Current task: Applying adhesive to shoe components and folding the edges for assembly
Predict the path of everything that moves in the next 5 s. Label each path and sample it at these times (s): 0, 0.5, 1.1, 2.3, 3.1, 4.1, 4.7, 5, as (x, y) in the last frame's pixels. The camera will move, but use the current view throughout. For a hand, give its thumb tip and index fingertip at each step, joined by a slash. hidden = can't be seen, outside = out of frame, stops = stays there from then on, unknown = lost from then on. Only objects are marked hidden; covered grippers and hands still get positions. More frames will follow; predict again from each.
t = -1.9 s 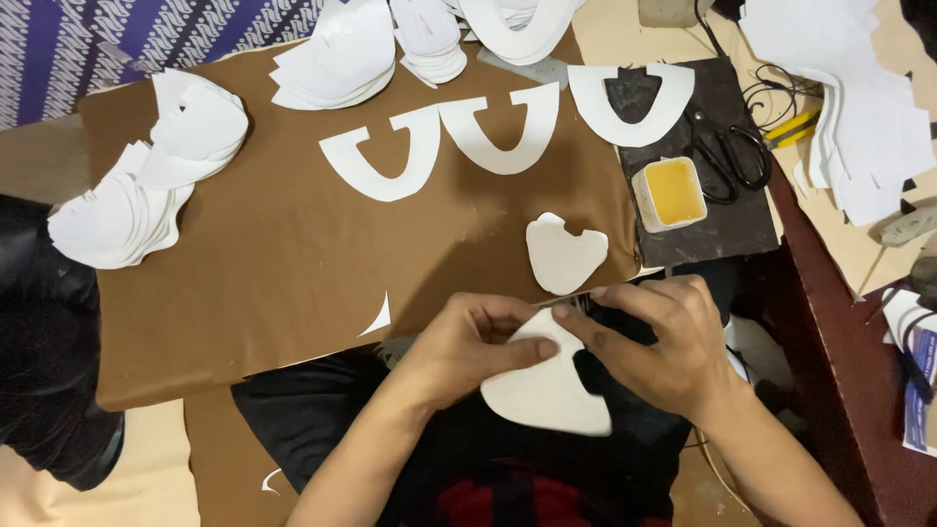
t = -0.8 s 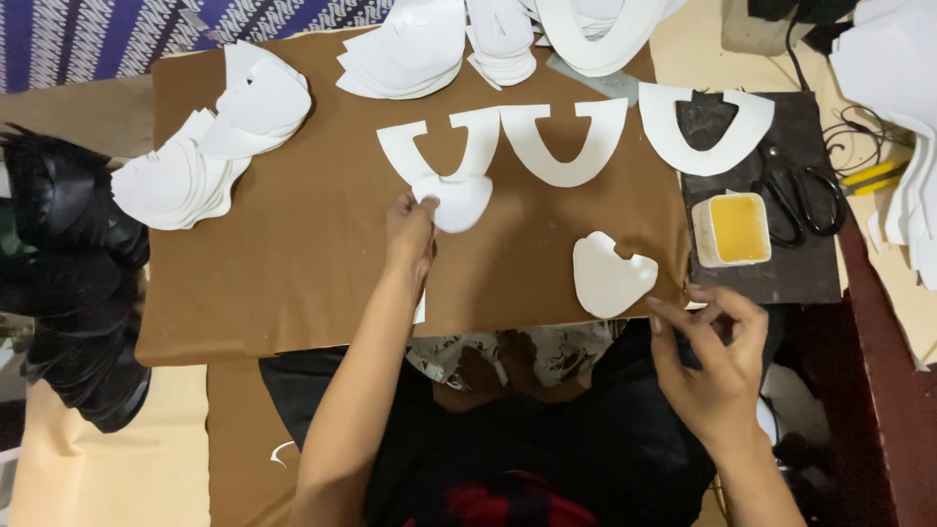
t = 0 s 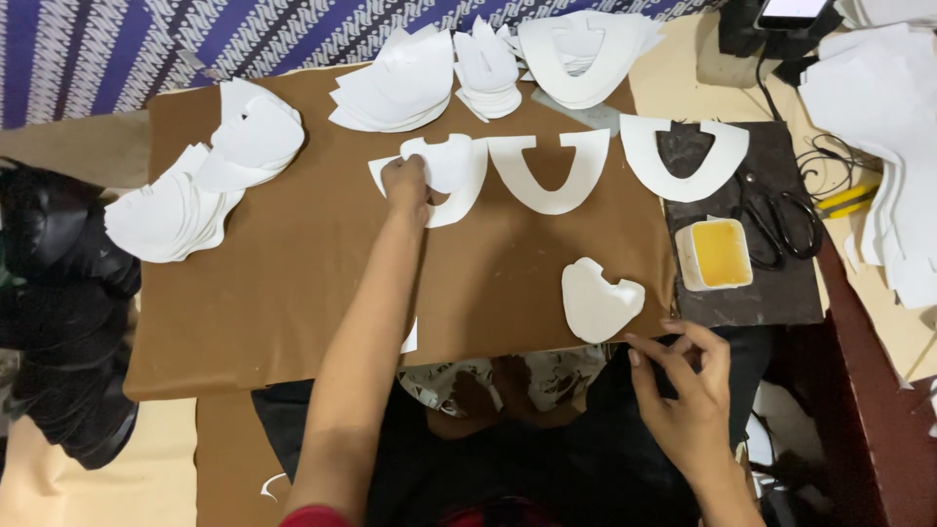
white notched toe piece: (600, 303) (600, 303) (608, 304) (562, 352) (542, 353) (535, 335) (574, 391) (540, 418)
left hand: (416, 165)/(412, 169) (447, 202)/(438, 197) (596, 306)/(580, 259) (580, 362)/(566, 337) (577, 377)/(562, 352) (566, 352)/(555, 328) (535, 373)/(532, 308) (566, 380)/(554, 401)
right hand: (639, 352)/(632, 336) (698, 314)/(714, 299) (716, 276)/(725, 265) (624, 374)/(647, 309) (618, 395)/(601, 369) (632, 397)/(606, 376) (608, 375)/(640, 309) (592, 383)/(586, 344)

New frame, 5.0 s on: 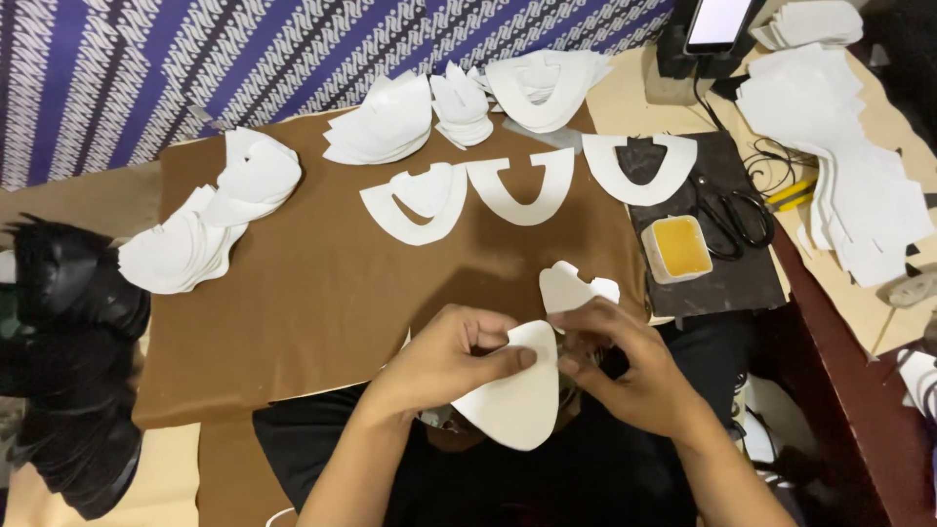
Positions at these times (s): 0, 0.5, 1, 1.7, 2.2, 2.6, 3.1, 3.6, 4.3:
white notched toe piece: (515, 389) (525, 377) (516, 346) (532, 318) (519, 364) (521, 363) (517, 336) (513, 324) (522, 376)
left hand: (536, 353)/(527, 374) (552, 356)/(547, 354) (513, 308)/(527, 309) (492, 312)/(483, 299) (536, 350)/(536, 337) (536, 344)/(535, 332) (522, 319)/(519, 310) (511, 306)/(508, 299) (546, 361)/(547, 345)
right hand: (562, 358)/(552, 322) (573, 350)/(555, 337) (591, 354)/(562, 339) (558, 317)/(586, 265) (561, 328)/(539, 317) (553, 330)/(541, 320) (553, 333)/(546, 320) (563, 339)/(555, 337) (564, 326)/(558, 336)

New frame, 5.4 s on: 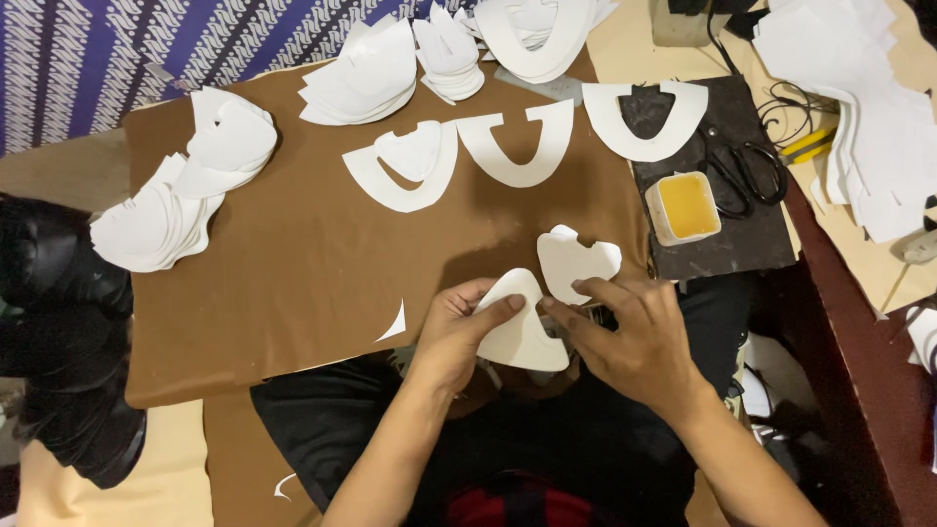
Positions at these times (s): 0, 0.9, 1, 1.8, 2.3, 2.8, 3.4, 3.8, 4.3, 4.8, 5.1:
white notched toe piece: (517, 325) (516, 136) (515, 137) (521, 145) stops
white notched toe piece: (575, 266) (575, 266) (575, 266) (583, 264) (541, 253) (543, 314) (553, 316) (549, 305) (544, 294) (537, 288) (546, 320)
left hand: (525, 301)/(521, 290) (518, 120)/(488, 138) (508, 142)/(476, 146) (575, 283)/(530, 233) (542, 246)/(529, 239) (573, 329)/(560, 296) (577, 331)/(568, 284) (554, 308)/(548, 270) (539, 286)/(528, 259) (504, 277)/(510, 259) (527, 300)/(532, 271)
right hand: (566, 303)/(571, 323) (630, 286)/(632, 271) (638, 279)/(641, 266) (687, 241)/(693, 231) (685, 250)/(704, 246) (609, 317)/(591, 304) (598, 318)/(577, 318) (596, 303)/(577, 299) (594, 292)/(573, 276) (555, 314)/(575, 251) (564, 328)/(584, 255)

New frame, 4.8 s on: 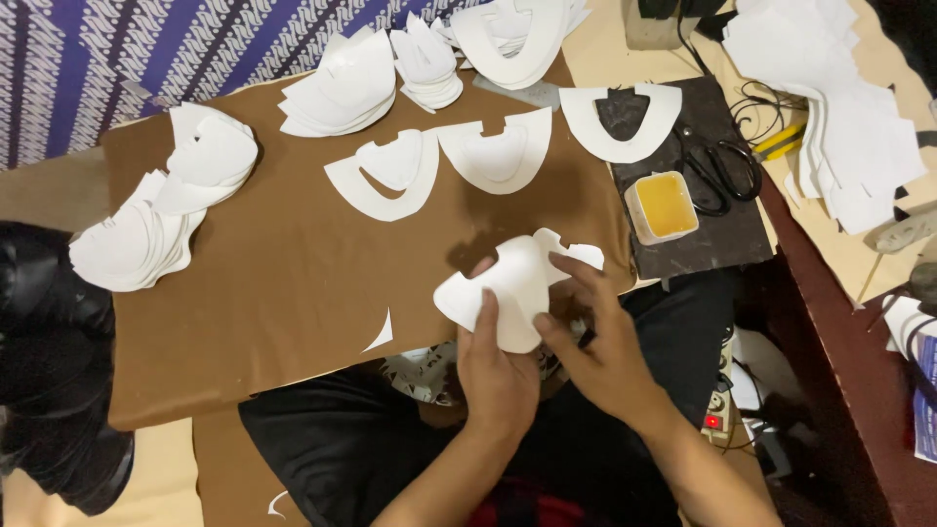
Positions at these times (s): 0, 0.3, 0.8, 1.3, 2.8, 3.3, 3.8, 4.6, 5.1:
white notched toe piece: (501, 293) (514, 323) (506, 348) (500, 323) (515, 306) (525, 303) (525, 290) (535, 321) (529, 303)
left hand: (484, 282)/(491, 263) (508, 303)/(513, 275) (531, 333)/(524, 330) (517, 302)/(524, 295) (506, 298)/(493, 255) (528, 304)/(518, 290) (523, 292)/(526, 276) (546, 321)/(550, 295) (534, 304)/(541, 274)
right hand: (536, 317)/(554, 253) (547, 330)/(564, 257) (553, 307)/(533, 290) (564, 313)/(538, 305) (541, 315)/(569, 236) (636, 231)/(666, 212) (649, 242)/(662, 232) (568, 286)/(546, 280) (573, 287)/(550, 281)

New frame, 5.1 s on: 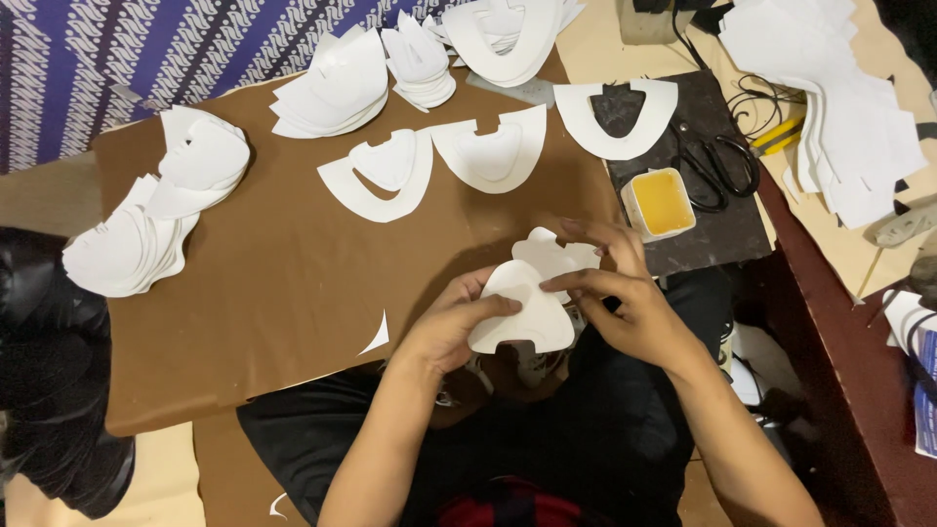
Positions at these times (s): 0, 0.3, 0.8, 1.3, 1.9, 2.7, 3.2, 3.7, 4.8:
white notched toe piece: (523, 307) (521, 300) (515, 309) (518, 313) (508, 301) (495, 289) (495, 284) (500, 260) (600, 112)
left hand: (529, 307)/(536, 276) (519, 301)/(526, 267) (515, 310)/(522, 286) (532, 308)/(533, 289) (514, 285)/(515, 277) (500, 265)/(493, 263) (494, 261)/(491, 261) (496, 253)/(496, 251) (501, 280)/(496, 264)
right hand: (568, 288)/(545, 283) (579, 287)/(548, 284) (580, 290)/(550, 286) (578, 294)/(547, 291) (587, 296)/(556, 289) (578, 295)/(547, 273) (560, 301)/(567, 307) (514, 278)/(560, 228) (613, 119)/(625, 41)

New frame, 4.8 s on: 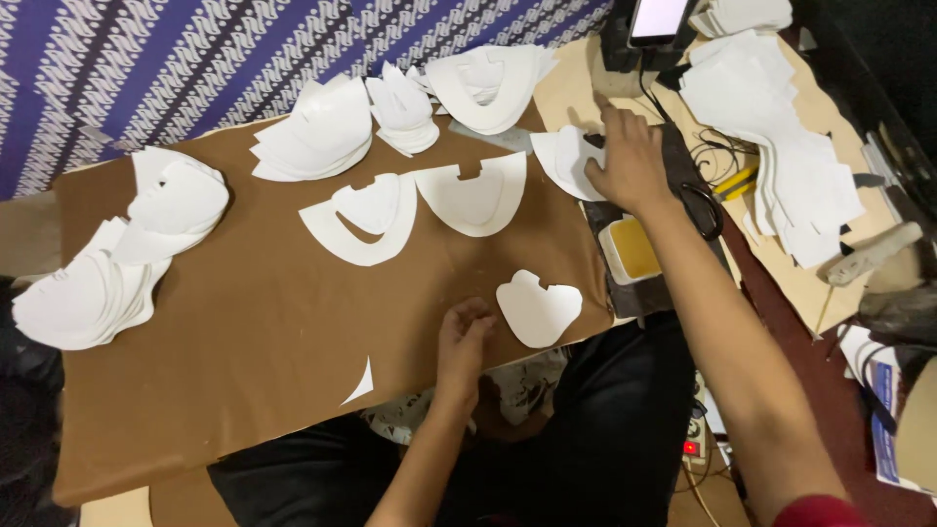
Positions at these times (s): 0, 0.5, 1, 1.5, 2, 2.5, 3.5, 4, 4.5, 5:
white notched toe piece: (370, 203) (370, 203) (370, 203) (370, 203) (370, 203) (370, 203) (380, 220) (478, 288) (471, 308) (444, 309)
small stack of white notched toe pieces: (537, 310) (537, 310) (537, 310) (562, 328) (551, 284) (568, 270) stops
white U-shaped shoe strip: (362, 228) (362, 228) (362, 228) (362, 228) (362, 228) (362, 228) (354, 238) (392, 254) (376, 248) (412, 280)
left hand: (487, 320)/(482, 304) (637, 294)/(603, 216) (641, 287)/(613, 218) (581, 287)/(544, 235) (533, 295)/(521, 277) (406, 259)/(396, 246) (419, 265)/(398, 257) (438, 326)/(439, 316) (350, 258)/(360, 234) (407, 269)/(421, 259)
right hand: (590, 164)/(600, 95) (682, 280)/(661, 233) (672, 287)/(665, 261) (568, 341)/(597, 311) (556, 304)/(590, 263) (562, 322)/(580, 298) (477, 296)/(489, 271) (493, 291)/(522, 255) (489, 300)/(504, 261) (426, 337)/(449, 254)

